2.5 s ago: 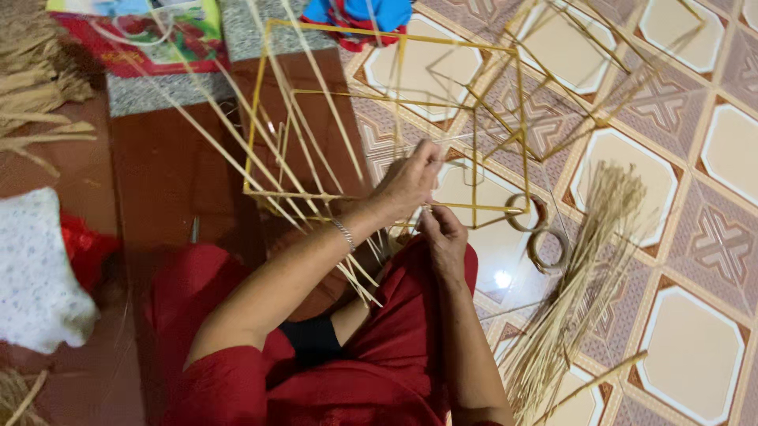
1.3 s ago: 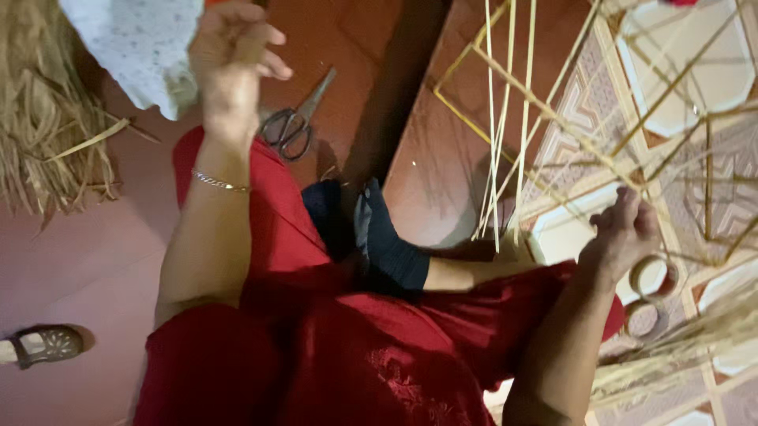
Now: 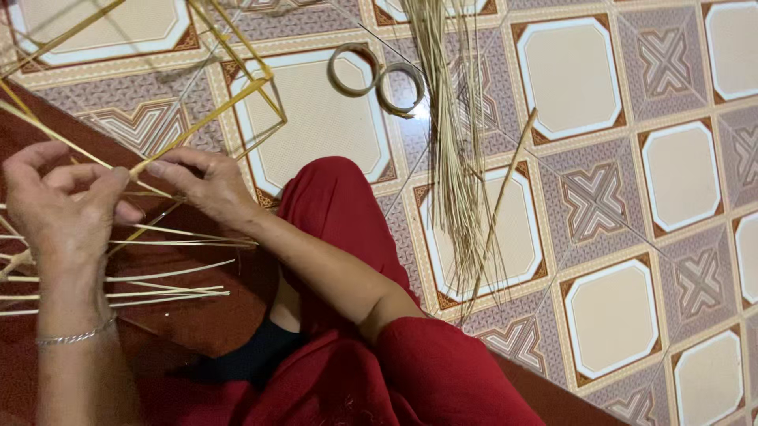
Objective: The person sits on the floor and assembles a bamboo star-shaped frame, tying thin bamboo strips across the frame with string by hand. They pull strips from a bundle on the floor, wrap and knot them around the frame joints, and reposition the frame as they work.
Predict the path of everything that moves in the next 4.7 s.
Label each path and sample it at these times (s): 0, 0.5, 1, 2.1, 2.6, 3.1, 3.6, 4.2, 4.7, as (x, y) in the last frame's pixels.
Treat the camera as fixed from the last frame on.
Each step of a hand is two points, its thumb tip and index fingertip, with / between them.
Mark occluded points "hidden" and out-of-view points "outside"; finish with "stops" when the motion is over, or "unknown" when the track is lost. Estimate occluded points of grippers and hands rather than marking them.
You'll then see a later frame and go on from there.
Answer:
yellow box frame with attached strips: (107, 106) (29, 104) (32, 78) (78, 87) (29, 116) outside (2, 104) (9, 94) (13, 80)
flat tan binding strip: (499, 207) (499, 207) (499, 207) (527, 169) (516, 95) (430, 165) (373, 211) (348, 155) (334, 116)
left hand: (122, 172)/(63, 148) (115, 145)/(113, 133) (166, 125)/(164, 130) (152, 159)/(146, 161) (162, 150)/(161, 155) (170, 139)/(172, 144) (170, 132)/(172, 144) (171, 134)/(168, 146) (175, 126)/(172, 132)
right hand: (158, 171)/(154, 168) (189, 145)/(187, 148) (192, 138)/(192, 143) (527, 152)/(527, 155) (551, 34)/(553, 45) unknown

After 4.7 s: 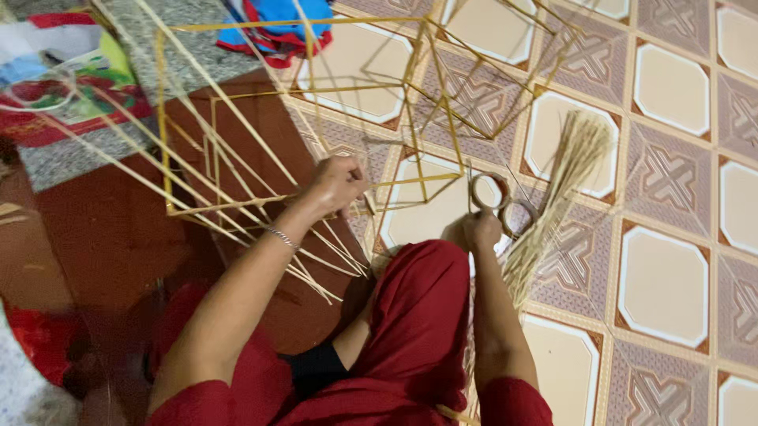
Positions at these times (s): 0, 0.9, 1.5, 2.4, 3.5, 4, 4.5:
flat tan binding strip: (471, 231) (448, 254) (371, 252) (352, 229) (364, 186) (368, 172) (410, 174)
right hand: (471, 205)/(478, 207) (455, 247)/(458, 229) (403, 243)/(386, 239) (370, 238)/(361, 240) (397, 188)/(400, 185) (388, 152)/(402, 151) (450, 183)/(460, 173)

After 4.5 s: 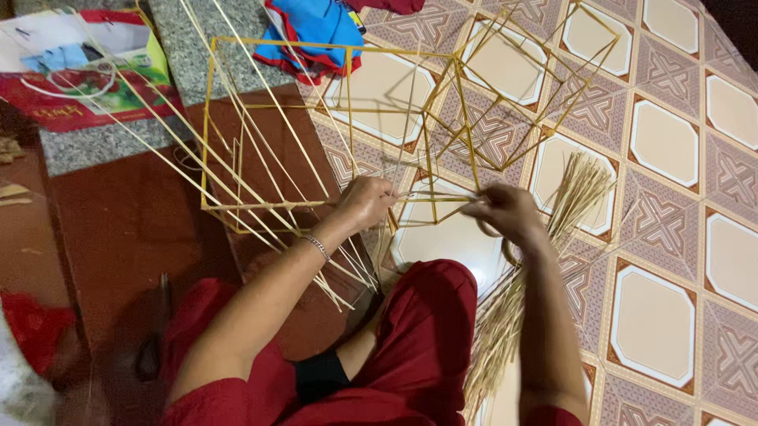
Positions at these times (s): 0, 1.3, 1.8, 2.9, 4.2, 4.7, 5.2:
flat tan binding strip: (444, 199) (413, 200) (420, 176) (431, 199) (473, 170) (440, 179) (426, 196)
right hand: (467, 211)/(476, 203) (403, 209)/(413, 207) (403, 180)/(413, 182) (440, 183)/(450, 187) (578, 186)/(541, 185) (438, 151)/(449, 156) (444, 212)/(447, 211)

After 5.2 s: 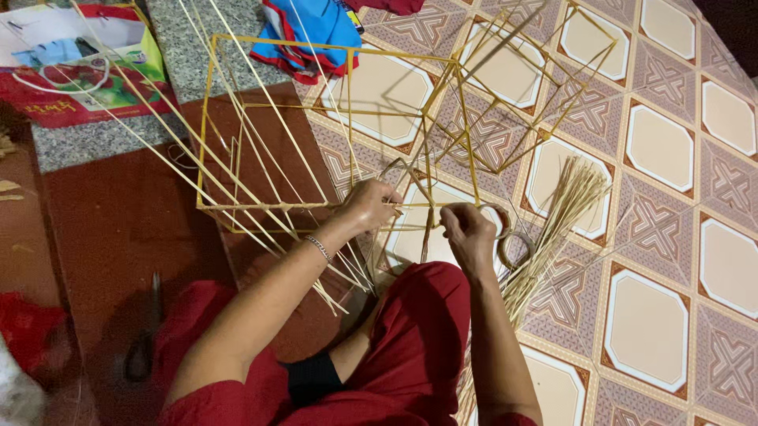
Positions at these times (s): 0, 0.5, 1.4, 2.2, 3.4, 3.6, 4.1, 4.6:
flat tan binding strip: (424, 199) (450, 219) (422, 207) (414, 216) (419, 214) (423, 206) (465, 239) (465, 137)
right hand: (442, 215)/(445, 215) (471, 189)/(449, 189) (396, 231)/(395, 227) (394, 222)/(395, 218) (409, 185)/(413, 182) (412, 185)/(422, 181) (504, 282)/(502, 277) (568, 104)/(512, 104)

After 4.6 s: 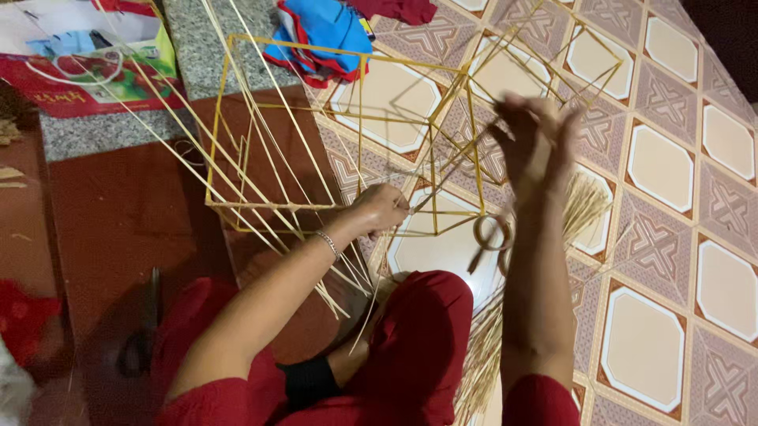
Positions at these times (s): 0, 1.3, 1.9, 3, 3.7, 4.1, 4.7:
yellow box frame with attached strips: (346, 137) (351, 136) (352, 144) (350, 157) (362, 160) stops
flat tan binding strip: (474, 148) (399, 227) (426, 261) (426, 261) (426, 261) (426, 261) (420, 255)
thin pale bamboo strip: hidden hidden hidden (536, 336) (471, 256) (452, 259) (475, 250)
thin pale bamboo strip: hidden hidden hidden hidden hidden (534, 316) (617, 328)
left hand: (400, 215)/(404, 213) (382, 176)/(381, 185) (392, 217)/(392, 225) (395, 225)/(398, 214) (465, 307)/(471, 305) (450, 284)/(459, 279) (479, 276)/(488, 268)
right hand: (577, 121)/(522, 118) (400, 237)/(399, 238) (438, 294)/(439, 286) (558, 335)/(557, 334) (464, 331)/(460, 322) (534, 315)/(536, 320) (628, 323)/(624, 320)

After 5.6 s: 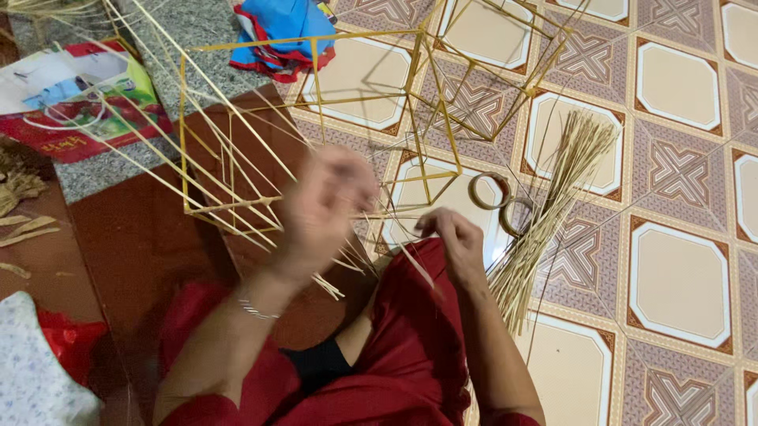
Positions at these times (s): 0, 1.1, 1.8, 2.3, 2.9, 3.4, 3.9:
flat tan binding strip: (397, 213) (406, 193) (434, 172) (394, 145) (385, 192) (411, 180) (419, 176)
thin pale bamboo strip: (349, 195) (371, 153) (375, 152) (381, 156) (379, 154) stops
left hand: (365, 180)/(366, 176) (383, 163)/(380, 171) (385, 183)/(380, 163) (382, 182)/(390, 166) (389, 179)/(392, 175) (388, 184)/(388, 183) (392, 184)/(380, 190)
right hand: (434, 218)/(422, 225) (423, 200)/(418, 206) (480, 76)/(446, 92) (411, 75)/(418, 108) (391, 190)/(392, 184) (408, 196)/(406, 195) (391, 207)/(395, 202)

